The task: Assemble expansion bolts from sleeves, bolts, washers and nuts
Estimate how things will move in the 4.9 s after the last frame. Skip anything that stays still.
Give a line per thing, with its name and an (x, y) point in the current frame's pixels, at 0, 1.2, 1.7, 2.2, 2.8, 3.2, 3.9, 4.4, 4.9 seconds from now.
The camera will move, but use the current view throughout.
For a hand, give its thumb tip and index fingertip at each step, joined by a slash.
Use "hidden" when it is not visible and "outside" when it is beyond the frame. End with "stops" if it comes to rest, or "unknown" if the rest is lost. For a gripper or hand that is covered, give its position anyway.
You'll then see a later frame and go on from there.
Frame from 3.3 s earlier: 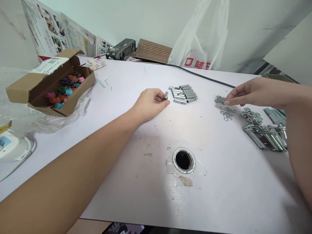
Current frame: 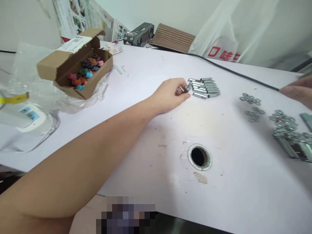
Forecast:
silver expansion bolt with sleeve: (188, 87) (186, 91) (186, 92) (186, 92) (186, 92) (186, 91) (185, 93) (188, 90) (186, 92)
left hand: (185, 97)/(184, 96) (186, 99)/(186, 101) (187, 99)/(187, 101) (187, 100)/(187, 101) (187, 101)/(187, 103) (186, 102)/(183, 101) (189, 102)/(186, 103) (191, 105)/(177, 102) (190, 103)/(183, 103)

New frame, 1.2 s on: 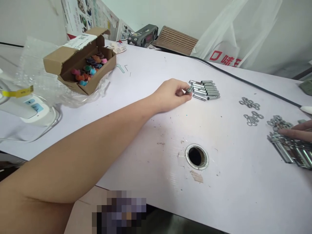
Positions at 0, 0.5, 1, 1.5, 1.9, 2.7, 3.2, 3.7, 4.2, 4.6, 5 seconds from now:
left hand: (188, 98)/(188, 100) (190, 98)/(189, 100) (189, 99)/(189, 100) (189, 100)/(189, 102) (188, 102)/(185, 100) (191, 102)/(188, 102) (193, 104)/(179, 101) (192, 102)/(185, 102) (191, 103)/(187, 103) (190, 104)/(185, 102) (190, 104)/(189, 105)

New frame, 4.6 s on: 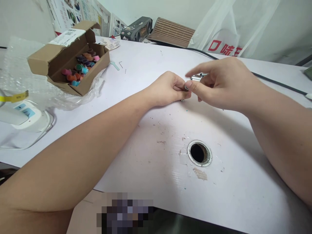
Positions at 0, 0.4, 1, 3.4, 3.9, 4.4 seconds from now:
silver expansion bolt with sleeve: (185, 88) (187, 86) (191, 84) hidden hidden hidden
left hand: (190, 99)/(184, 97) (190, 99)/(189, 100) (195, 94)/(187, 95) (193, 95)/(185, 102) (212, 70)/(188, 95) (196, 89)/(180, 93)
right hand: (190, 84)/(187, 83) (190, 86)/(196, 88) (193, 86)/(203, 93) unknown

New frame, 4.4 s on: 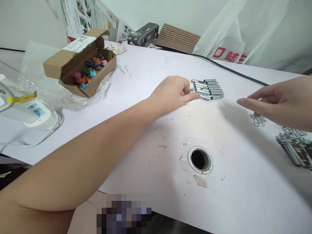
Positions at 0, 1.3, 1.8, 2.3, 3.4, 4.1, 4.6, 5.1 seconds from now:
silver expansion bolt with sleeve: (192, 90) (187, 91) (186, 92) (188, 91) (188, 92) (185, 90) stops
left hand: (198, 95)/(182, 99) (191, 101)/(182, 103) stops
right hand: (238, 102)/(251, 108) (249, 114)/(259, 118) (246, 103)/(252, 105) (244, 96)/(253, 100) (243, 102)/(253, 97) (255, 96)/(257, 102) (245, 104)/(250, 105) unknown

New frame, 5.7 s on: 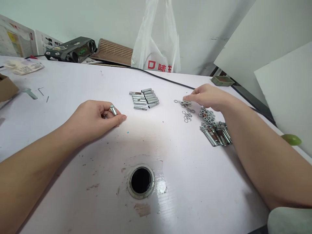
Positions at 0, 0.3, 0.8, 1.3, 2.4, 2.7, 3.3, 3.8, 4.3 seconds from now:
silver expansion bolt with sleeve: (113, 110) (114, 111) (118, 111) (120, 111) (124, 110) (125, 110) (126, 112) (127, 114) (119, 112)
small silver washer: hidden hidden (187, 114) hidden (103, 99) (104, 99) hidden hidden hidden
left hand: (128, 118)/(115, 124) (127, 120)/(115, 124) (126, 120)/(117, 123) (127, 120)/(117, 124) (128, 120)/(119, 120) (127, 120)/(120, 120) (128, 121)/(125, 124) (130, 123)/(122, 127) (125, 121)/(114, 125)
right hand: (183, 99)/(193, 100) (184, 99)/(193, 102) (185, 114)/(192, 114) unknown

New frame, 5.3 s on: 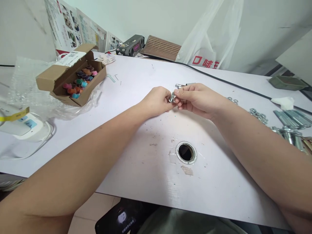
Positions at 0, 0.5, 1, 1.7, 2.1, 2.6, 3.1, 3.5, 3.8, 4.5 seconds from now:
left hand: (175, 105)/(170, 107) (178, 107)/(172, 108) (179, 104)/(175, 104) (182, 100)/(175, 100) (179, 95)/(173, 99) (186, 84)/(172, 97) (181, 81)/(164, 96) (183, 85)/(170, 100) (183, 89)/(165, 102) (185, 80)/(171, 96)
right hand: (169, 91)/(178, 99) (173, 93)/(179, 100) (171, 95)/(180, 101) (171, 94)/(188, 98) (169, 90)/(189, 95) (183, 101)/(190, 98) (185, 100)/(190, 101) (179, 95)/(187, 99) (177, 96)/(184, 94) (171, 101)/(178, 100)

